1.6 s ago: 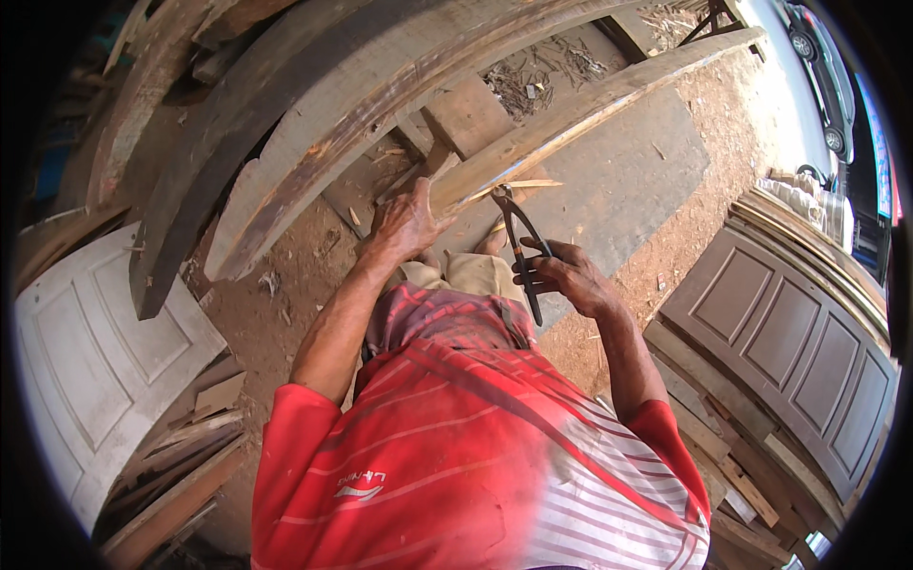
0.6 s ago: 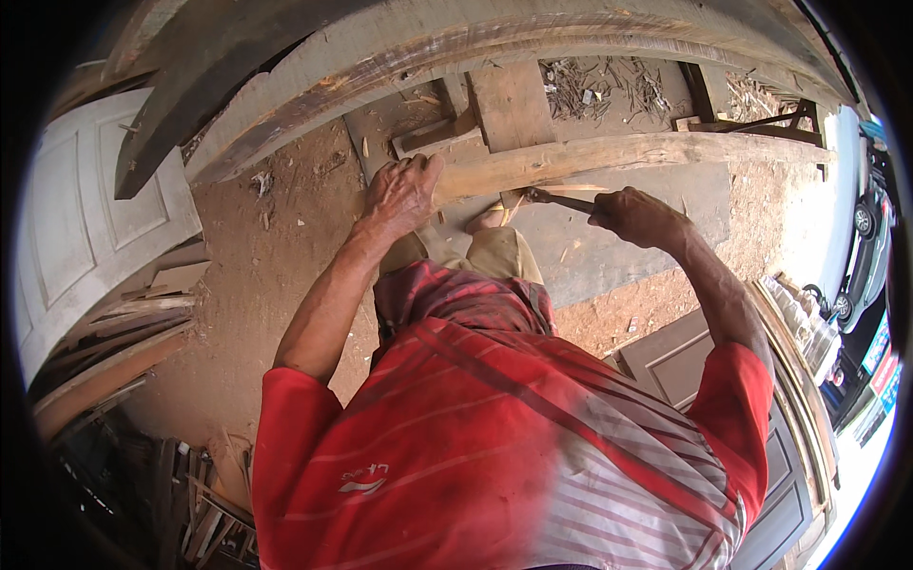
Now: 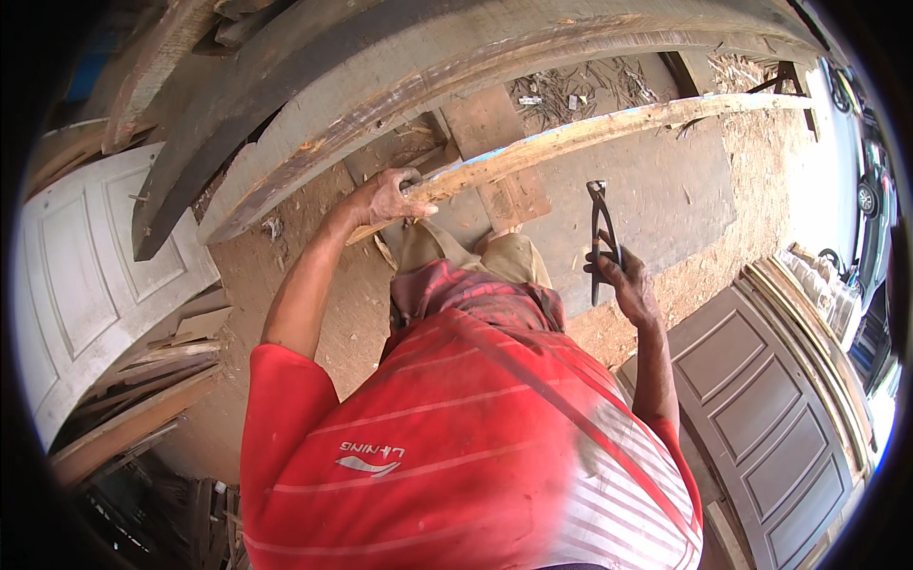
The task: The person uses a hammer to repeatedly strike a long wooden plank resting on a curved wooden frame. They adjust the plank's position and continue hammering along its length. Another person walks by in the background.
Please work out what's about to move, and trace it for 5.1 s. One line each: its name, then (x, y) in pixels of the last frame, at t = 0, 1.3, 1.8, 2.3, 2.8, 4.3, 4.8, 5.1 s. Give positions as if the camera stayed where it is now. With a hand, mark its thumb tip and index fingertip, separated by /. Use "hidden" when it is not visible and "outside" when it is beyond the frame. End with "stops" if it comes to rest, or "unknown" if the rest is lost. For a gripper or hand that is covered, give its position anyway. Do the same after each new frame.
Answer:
long narrow wooden plank: (549, 144) (598, 121) (630, 104) (645, 94) (653, 81) (737, 107) (720, 125) (711, 131)
metal pincers: (602, 232) (569, 207) (574, 215) (609, 222) (639, 242) (730, 136) (724, 169) (722, 177)
left hand: (435, 218)/(420, 182) (434, 204)/(412, 173) (421, 202)/(399, 182) (417, 198)/(395, 182) (409, 198)/(383, 175) (691, 120)/(661, 130) (675, 158)/(643, 122) (660, 163)/(641, 128)
right hand: (602, 255)/(599, 237) (559, 237)/(553, 250) (569, 247)/(562, 256) (602, 250)/(594, 255) (628, 266)/(621, 266) (726, 147)/(717, 155) (716, 177)/(710, 187) (719, 193)/(715, 203)

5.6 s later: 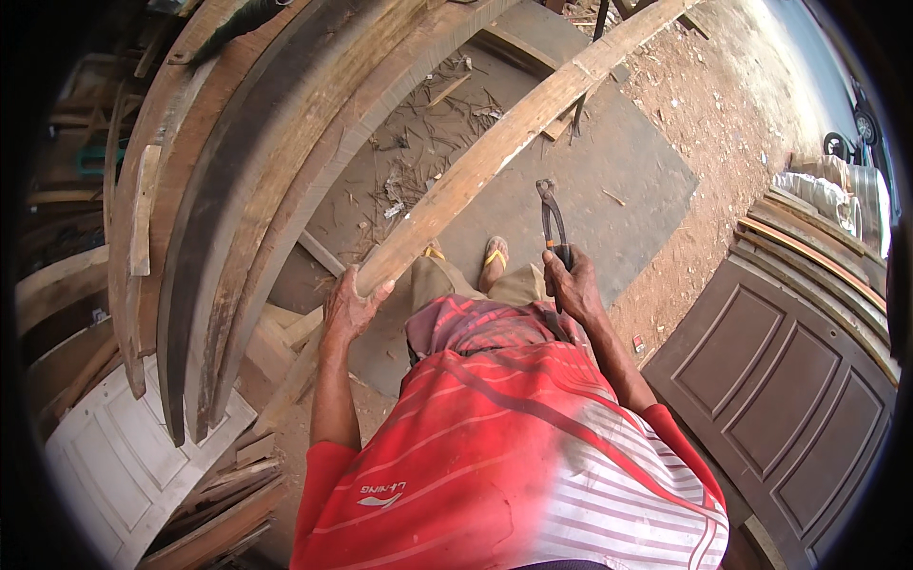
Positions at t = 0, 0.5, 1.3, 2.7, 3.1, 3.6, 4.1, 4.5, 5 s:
long narrow wooden plank: (478, 168) (473, 159) (497, 196) (528, 188) (516, 196) (509, 196) (477, 209) (475, 218) (529, 143)
metal pincers: (553, 228) (536, 179) (525, 235) (557, 193) (527, 191) (511, 191) (469, 193) (482, 194) (549, 155)
left hand: (394, 286)/(356, 269) (391, 285)/(360, 269) (412, 306)/(371, 282) (415, 313)/(392, 272) (435, 283)/(414, 233) (443, 277)/(435, 224) (409, 288)/(406, 240) (415, 294)/(404, 245) (456, 215)/(416, 188)
right hand: (545, 253)/(549, 264) (528, 210)/(536, 223) (520, 261)/(531, 271) (543, 206)/(543, 222) (515, 208)/(519, 213) (497, 217)/(505, 213) (467, 217)/(471, 222) (484, 226)/(489, 228) (552, 183)/(549, 190)

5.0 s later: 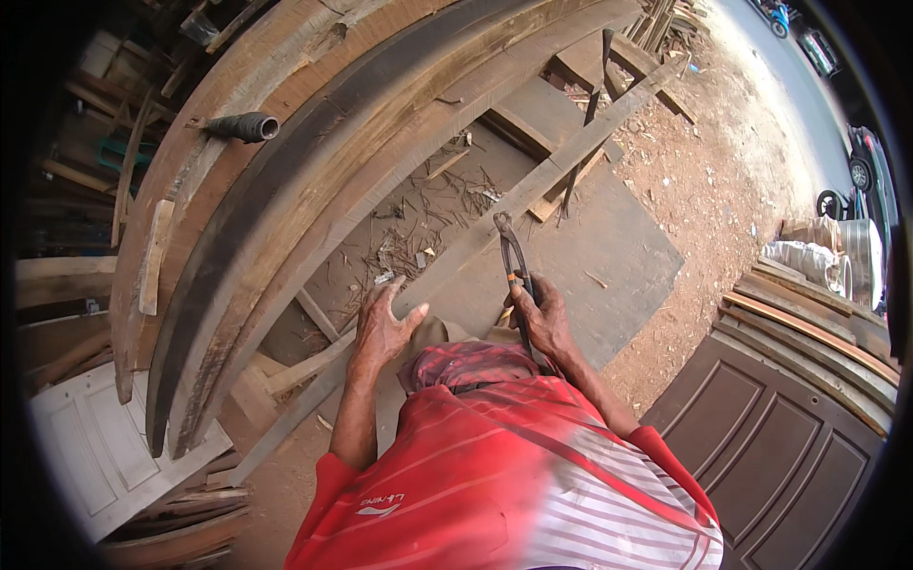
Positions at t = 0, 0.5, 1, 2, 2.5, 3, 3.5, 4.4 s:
long narrow wooden plank: (449, 261) (449, 261) (449, 261) (449, 261) (449, 261) (449, 261) (558, 176) (528, 179)
metal pincers: (514, 262) (602, 215) (594, 127) (569, 37) stops
claw hammer with black handle: (235, 127) (235, 127) (235, 127) (235, 127) (243, 112) outside (703, 128) (655, 134)
left hand: (427, 308)/(396, 277) (420, 251)/(402, 245) (469, 134)/(452, 107) (247, 235)/(276, 193) (246, 113)/(258, 118) (599, 110)/(565, 73) (593, 166)/(567, 139) (581, 162)/(558, 148)
right hand: (515, 287)/(514, 290) (596, 235)/(591, 231) (589, 152)/(591, 146) (564, 69)/(579, 43) (606, 105)/(608, 94) (587, 47)/(578, 27) (686, 136)/(685, 144) (649, 146)/(653, 158)

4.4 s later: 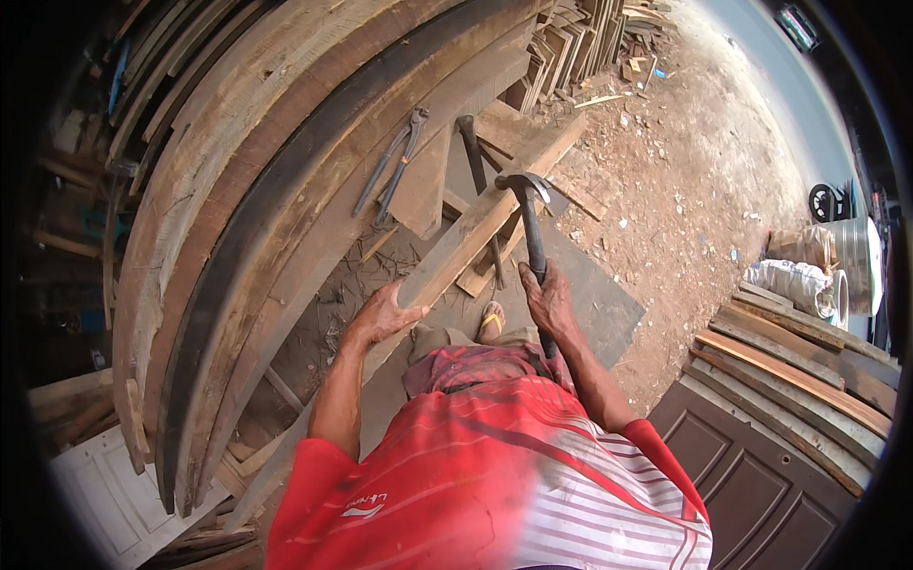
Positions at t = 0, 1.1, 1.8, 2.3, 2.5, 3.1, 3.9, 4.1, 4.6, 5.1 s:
long narrow wooden plank: (442, 266) (443, 272) (443, 279) (458, 271) (470, 267) (434, 301) (435, 294) (440, 287) (437, 286) (364, 360)
claw hammer with black handle: (534, 249) (559, 231) (570, 233) (587, 220) (572, 232) (486, 149) (491, 155) (507, 157) (493, 161) (469, 196)
left hand: (428, 312)/(416, 286) (431, 315)/(414, 292) (435, 314)/(416, 293) (439, 310)/(422, 286) (444, 309)/(425, 286) (433, 319)/(399, 300) (433, 317)/(399, 303) (438, 315)/(407, 302) (436, 309)/(405, 292) (405, 315)/(356, 337)
right hand: (523, 269)/(536, 275) (567, 271)/(583, 266) (566, 265)/(578, 256) (579, 237)/(571, 197) (553, 250)/(560, 225) (501, 58)/(501, 72) (466, 183)/(470, 167) (534, 80)/(541, 86) (504, 53)/(529, 69) (456, 118)/(483, 121)

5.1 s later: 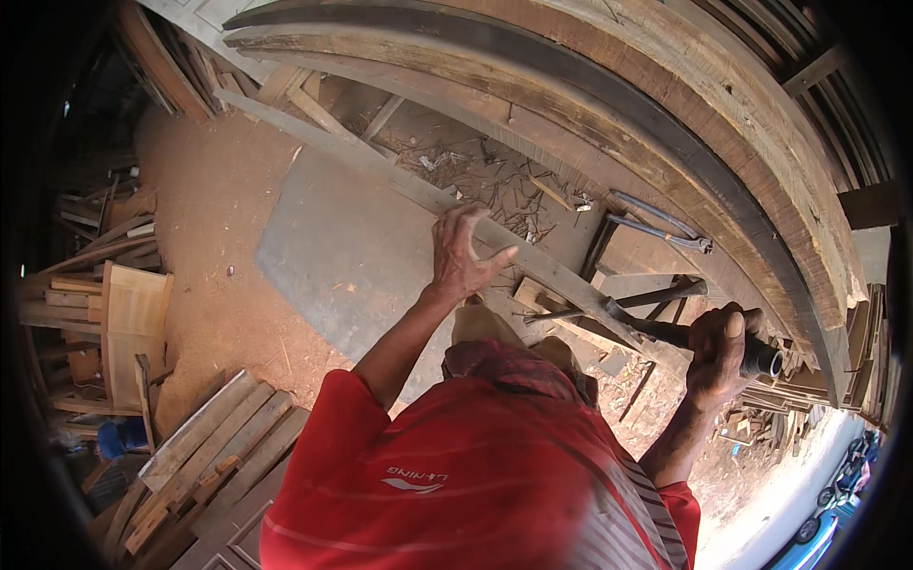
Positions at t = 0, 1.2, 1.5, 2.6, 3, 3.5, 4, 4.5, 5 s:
long narrow wooden plank: (442, 204) (522, 247) (520, 241) (507, 239) (534, 257) stops
claw hammer with black handle: (673, 333) (707, 357) (710, 369) (605, 302) (715, 325) (709, 357) (712, 350) (721, 386) (711, 364)
left hand: (514, 251)/(483, 204) (460, 181)/(438, 187) (468, 187)/(439, 197) (464, 189)/(432, 200) (465, 191)/(438, 198) (460, 189)/(439, 190) (462, 190)/(439, 193) (460, 188)/(442, 190) (462, 191)/(435, 196)
right hand: (736, 317)/(727, 333) (706, 340)/(706, 342) (779, 378)/(762, 375) (564, 315)/(581, 309) (797, 305)/(769, 305) (753, 338)/(739, 354) (787, 356)/(764, 314) (801, 384)/(778, 356) (791, 329)/(754, 317)

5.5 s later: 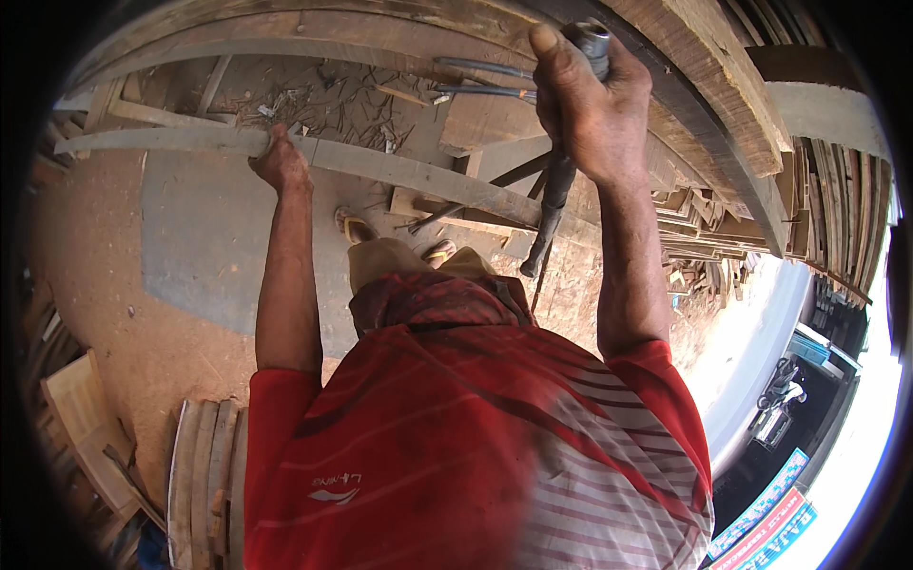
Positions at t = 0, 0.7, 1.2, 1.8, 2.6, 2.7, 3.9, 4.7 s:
long narrow wooden plank: (388, 168) (385, 166) (393, 165) (391, 163) (344, 146) (274, 139) (421, 183) (417, 192)
claw hammer with black handle: (559, 174) (479, 168) (625, 217) (620, 233) (445, 213) (409, 225) (680, 321) (665, 221)
left hand: (283, 125)/(262, 140) (289, 126)/(263, 141) (283, 121)/(264, 141) (281, 120)/(263, 138) (300, 114)/(277, 134) (306, 115)/(280, 132) (320, 155)/(310, 168) (374, 188)/(374, 157)
right hand: (536, 36)/(547, 73) (380, 77)/(407, 72) (742, 181)/(726, 175) (652, 200)/(646, 205) (485, 207)/(514, 210) (409, 215)/(437, 209) (769, 366)/(758, 335) (740, 260)/(722, 259)

